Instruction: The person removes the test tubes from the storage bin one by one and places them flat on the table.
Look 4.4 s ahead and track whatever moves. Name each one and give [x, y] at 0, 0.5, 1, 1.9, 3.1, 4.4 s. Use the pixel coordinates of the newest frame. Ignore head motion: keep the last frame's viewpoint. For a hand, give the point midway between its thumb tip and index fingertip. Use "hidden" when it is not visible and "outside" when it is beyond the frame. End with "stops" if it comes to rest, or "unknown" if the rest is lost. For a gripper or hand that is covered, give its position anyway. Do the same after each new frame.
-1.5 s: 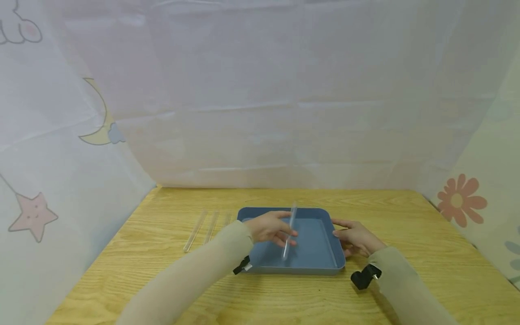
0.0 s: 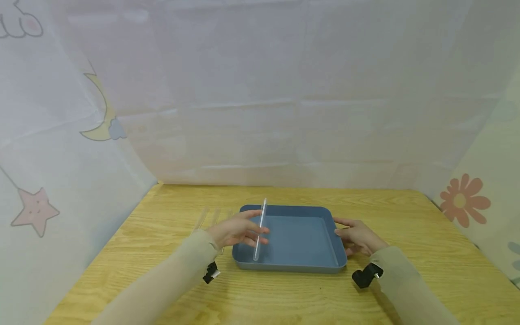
clear test tube: [260, 230] [251, 230] [243, 230] [229, 230] [213, 232] [199, 231]
left hand: [269, 221] [259, 220] [250, 221] [235, 224] [220, 224] [206, 224]

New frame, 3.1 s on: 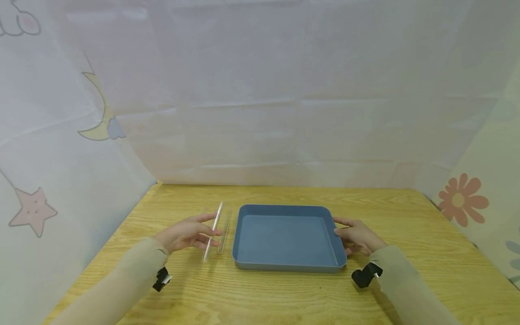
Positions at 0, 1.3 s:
clear test tube: [213, 232] [198, 231]
left hand: [220, 224] [205, 223]

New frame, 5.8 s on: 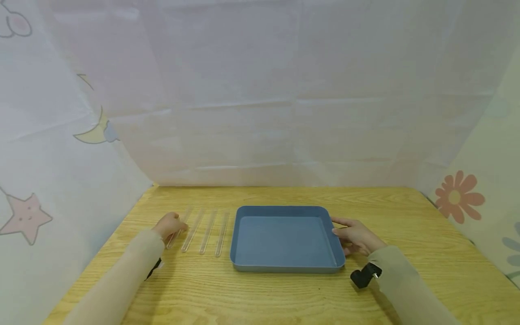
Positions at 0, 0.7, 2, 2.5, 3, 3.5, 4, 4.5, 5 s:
left hand: [185, 223] [177, 224] [178, 225] [185, 228] [192, 230] [205, 231] [218, 233] [228, 234] [237, 232]

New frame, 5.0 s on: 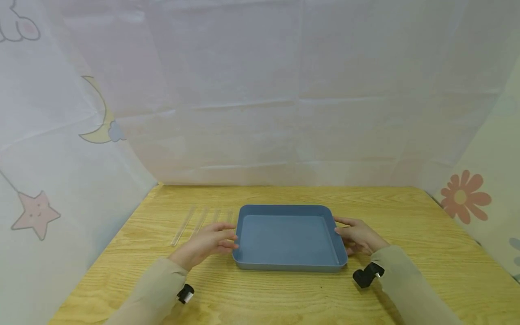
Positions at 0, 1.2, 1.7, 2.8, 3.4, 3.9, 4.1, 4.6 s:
left hand: [240, 231] [255, 230] [260, 231] [275, 229] [279, 229] [285, 230] [288, 231] [294, 229]

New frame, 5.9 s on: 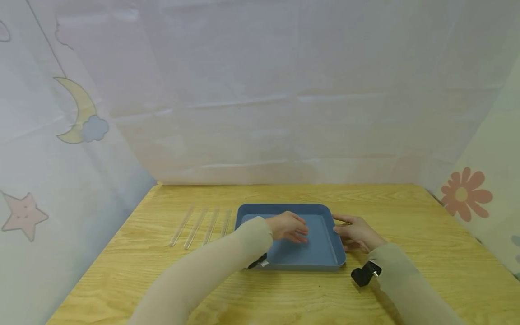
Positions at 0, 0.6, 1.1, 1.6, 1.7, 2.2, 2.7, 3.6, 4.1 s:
clear test tube: hidden hidden [329, 238] [328, 240] [327, 240] [318, 241] [312, 233] [304, 227] [292, 227]
left hand: [314, 227] [324, 228] [331, 234] [335, 234] [335, 234] [334, 231] [325, 233] [313, 218] [301, 218]

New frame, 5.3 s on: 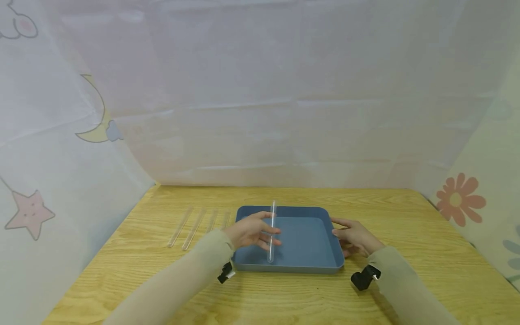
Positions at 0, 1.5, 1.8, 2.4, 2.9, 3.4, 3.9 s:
clear test tube: [272, 232] [249, 231] [243, 232] [234, 231] [226, 232] [218, 232] [210, 232]
left hand: [282, 223] [258, 222] [252, 222] [242, 222] [234, 224] [225, 224] [218, 223]

